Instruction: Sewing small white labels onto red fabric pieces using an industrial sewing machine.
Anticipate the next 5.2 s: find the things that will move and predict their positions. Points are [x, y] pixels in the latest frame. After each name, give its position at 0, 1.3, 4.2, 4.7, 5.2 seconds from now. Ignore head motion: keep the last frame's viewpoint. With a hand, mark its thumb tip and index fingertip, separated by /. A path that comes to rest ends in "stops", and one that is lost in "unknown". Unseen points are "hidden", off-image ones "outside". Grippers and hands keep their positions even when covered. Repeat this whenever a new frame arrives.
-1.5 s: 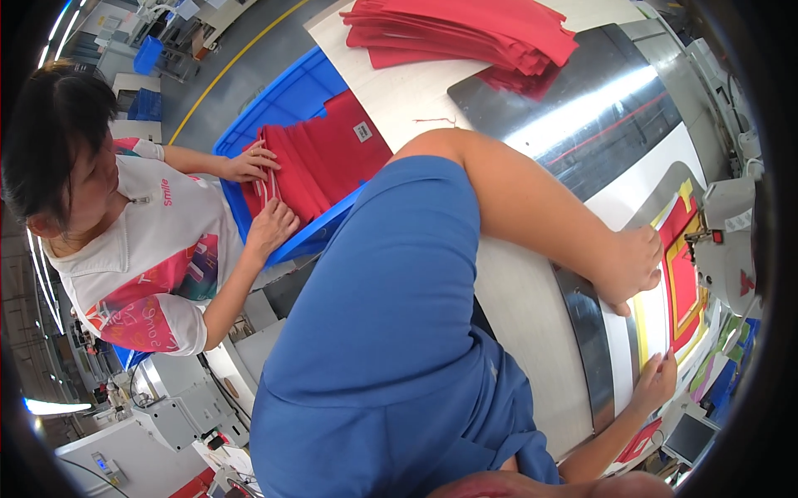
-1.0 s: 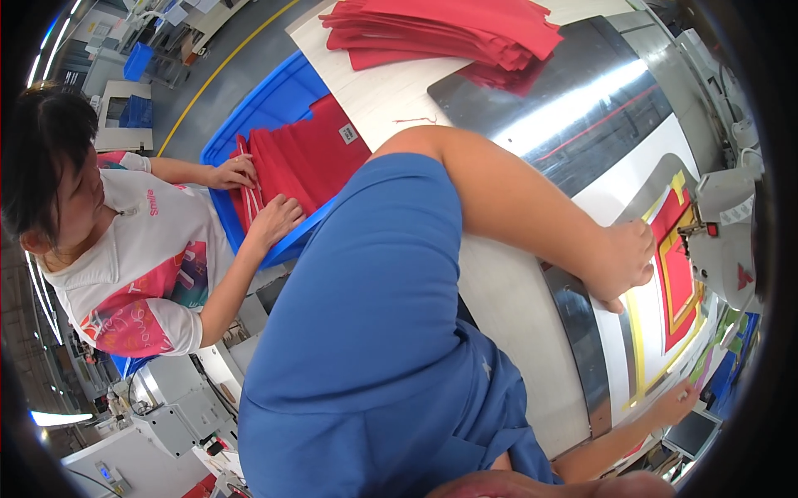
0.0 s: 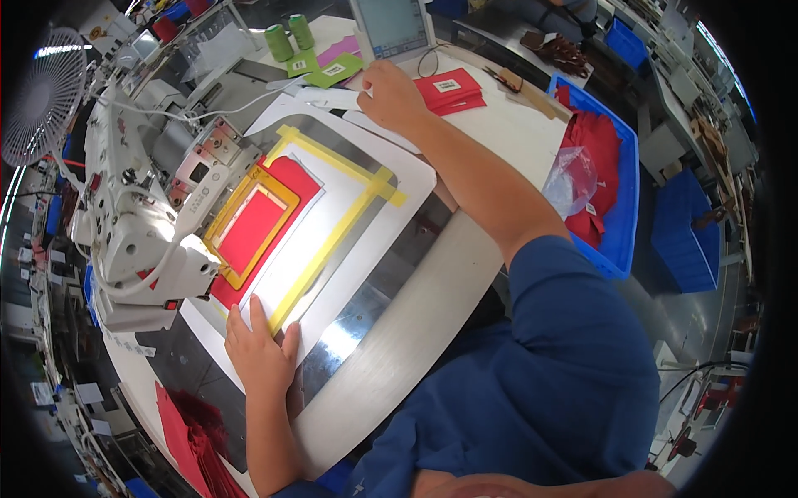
left hand: [293, 329]/[252, 299] [288, 332]/[247, 301] [302, 294]/[266, 282] [324, 326]/[276, 302] [308, 315]/[263, 284]
right hand: [364, 95]/[370, 83] [347, 134]/[347, 128] unknown

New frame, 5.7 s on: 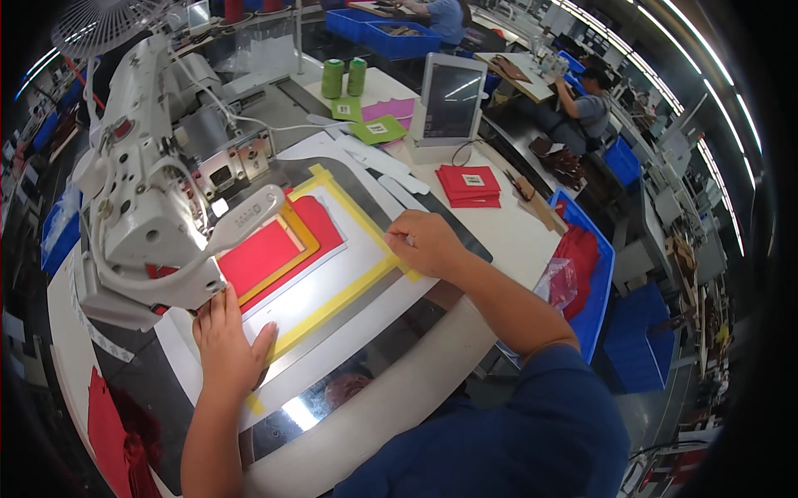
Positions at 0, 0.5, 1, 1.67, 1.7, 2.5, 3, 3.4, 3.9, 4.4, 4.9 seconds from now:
small red fabric piece with white label: [470, 182] [470, 182] [470, 182] [484, 192] [483, 191] [404, 194] [251, 282] [245, 269] [252, 280] [243, 281] [245, 290]
left hand: [267, 331]/[229, 287] [244, 331]/[227, 291] [225, 335]/[204, 317] [268, 326]/[235, 285] [267, 326]/[235, 285] [251, 342]/[226, 323] [286, 341]/[254, 301] [283, 343]/[243, 300] [272, 342]/[235, 300] [270, 346]/[231, 305] [262, 354]/[231, 303]
right hand: [388, 238]/[394, 238] [326, 258]/[333, 255] [372, 211]/[374, 208] [490, 183]/[490, 173] [490, 185]/[489, 175] [418, 192]/[411, 183] [268, 252]/[257, 247] [264, 263]/[256, 255] [258, 265]/[235, 261] [235, 268]/[235, 268] [230, 275]/[231, 276]

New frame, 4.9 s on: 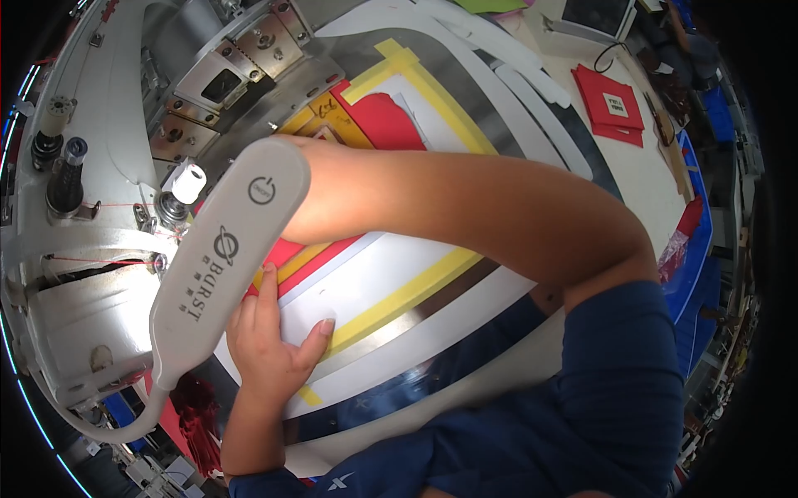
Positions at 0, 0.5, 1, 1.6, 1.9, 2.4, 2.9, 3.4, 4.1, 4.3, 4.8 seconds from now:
small red fabric piece with white label: [284, 250] [284, 247] [289, 243] [243, 249] hidden hidden hidden hidden [297, 286] [297, 288] [314, 271]
left hand: [316, 322]/[269, 266] [321, 322]/[269, 266] [325, 319]/[270, 264] [399, 319]/[342, 255] [414, 311]/[355, 238] [420, 309]/[359, 233] [412, 309]/[354, 231] [407, 320]/[356, 239] [425, 368]/[398, 289] [426, 369]/[401, 295] [404, 357]/[358, 286]
right hand: [263, 224]/[266, 220] [264, 215]/[270, 210] [271, 205]/[269, 204] [283, 205]/[273, 193] [297, 200]/[282, 183] [299, 206]/[300, 189] [310, 195]/[304, 178] [278, 207]/[256, 189] [318, 245]/[289, 236] [328, 249]/[296, 240] [394, 200]/[364, 171]

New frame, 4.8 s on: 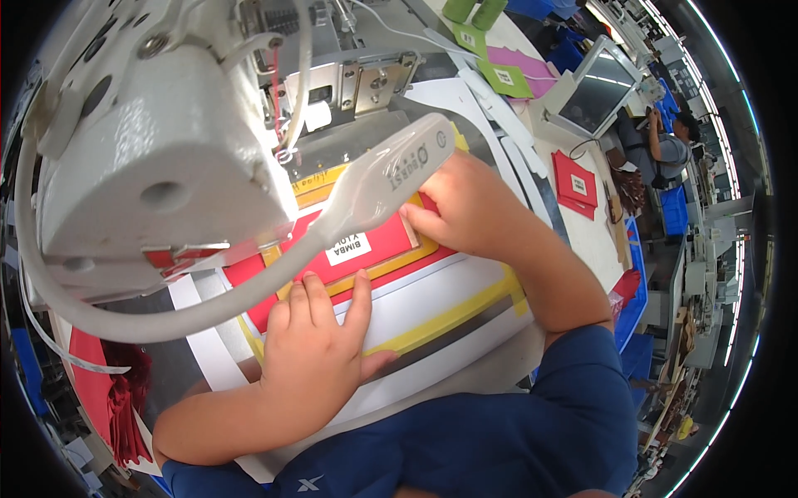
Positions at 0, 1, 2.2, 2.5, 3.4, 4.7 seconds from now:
small red fabric piece with white label: [349, 243] [345, 241] [322, 247] [343, 236] [339, 243] [259, 278]
left hand: [381, 355]/[359, 277] [351, 291]/[336, 238] [348, 313]/[321, 247] [358, 310]/[323, 243] [350, 318]/[318, 248] [275, 349]/[254, 277]
right hand: [414, 209]/[396, 180] [405, 244]/[392, 213] [403, 248]/[389, 206] [403, 237]/[394, 200] [401, 241]/[392, 207] [333, 267]/[327, 251]

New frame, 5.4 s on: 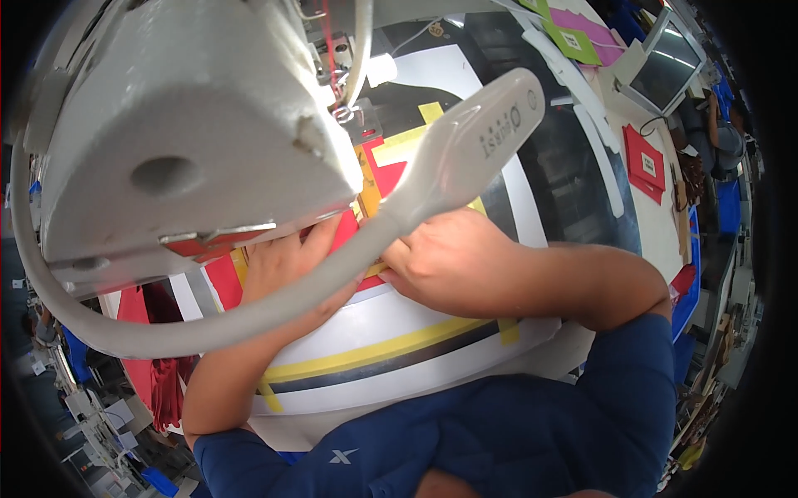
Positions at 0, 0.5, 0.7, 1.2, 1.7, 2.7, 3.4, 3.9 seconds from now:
large red fabric panel: [343, 243] [343, 243] [343, 243] [343, 243] [343, 243] [343, 243] [343, 243] [299, 224]
small red fabric piece with white label: [342, 230] [343, 236] [343, 235] [340, 222] [340, 230] [320, 227] [308, 213] [301, 205]
left hand: [351, 268]/[339, 197] [338, 259]/[337, 202] [337, 260]/[335, 205] [326, 264]/[329, 219] [325, 263]/[329, 219] [304, 204]/[304, 183] [308, 214]/[304, 200] [216, 221]/[210, 202]
right hand: [404, 267]/[378, 225] [403, 264]/[390, 244] [415, 286]/[402, 266] [411, 291]/[411, 278] [413, 291]/[412, 279] [396, 262]/[383, 233] [396, 269]/[408, 250] [413, 258]/[404, 239]

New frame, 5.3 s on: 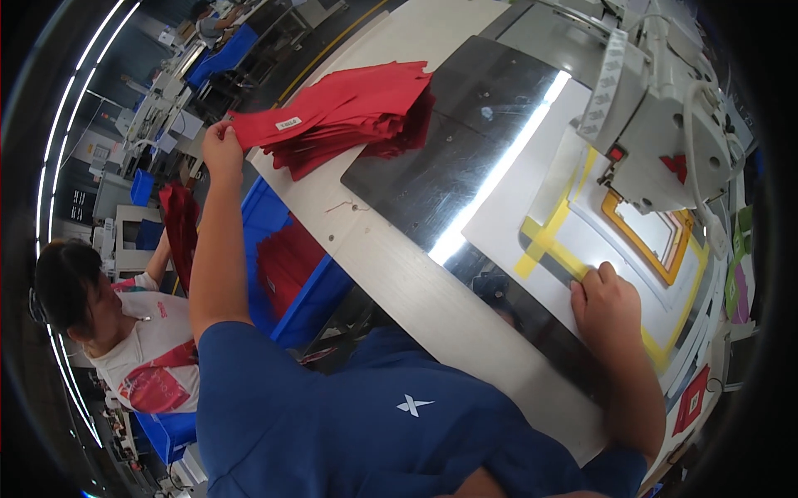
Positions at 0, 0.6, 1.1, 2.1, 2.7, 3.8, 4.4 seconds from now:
large red fabric panel: [282, 123] [240, 246] [280, 270] hidden hidden hidden hidden
small red fabric piece with white label: [288, 123] [250, 249] hidden hidden hidden hidden hidden
white rounded strip: hidden hidden hidden [699, 345] [679, 283] [644, 257] [657, 265]
large red fabric panel: [368, 91] [368, 91] [368, 91] [418, 100] [476, 116] stops
left hand: [227, 125]/[228, 120] [243, 274]/[241, 271] [272, 238]/[267, 239] [450, 136]/[448, 129] [556, 342]/[592, 320] [559, 336]/[609, 288] [574, 330]/[620, 284]
right hand: [575, 289]/[588, 293] [584, 284]/[596, 286] [574, 289]/[586, 292] [680, 362]/[680, 368] [650, 291]/[658, 290] [633, 295]/[641, 297] [646, 315]/[653, 309]

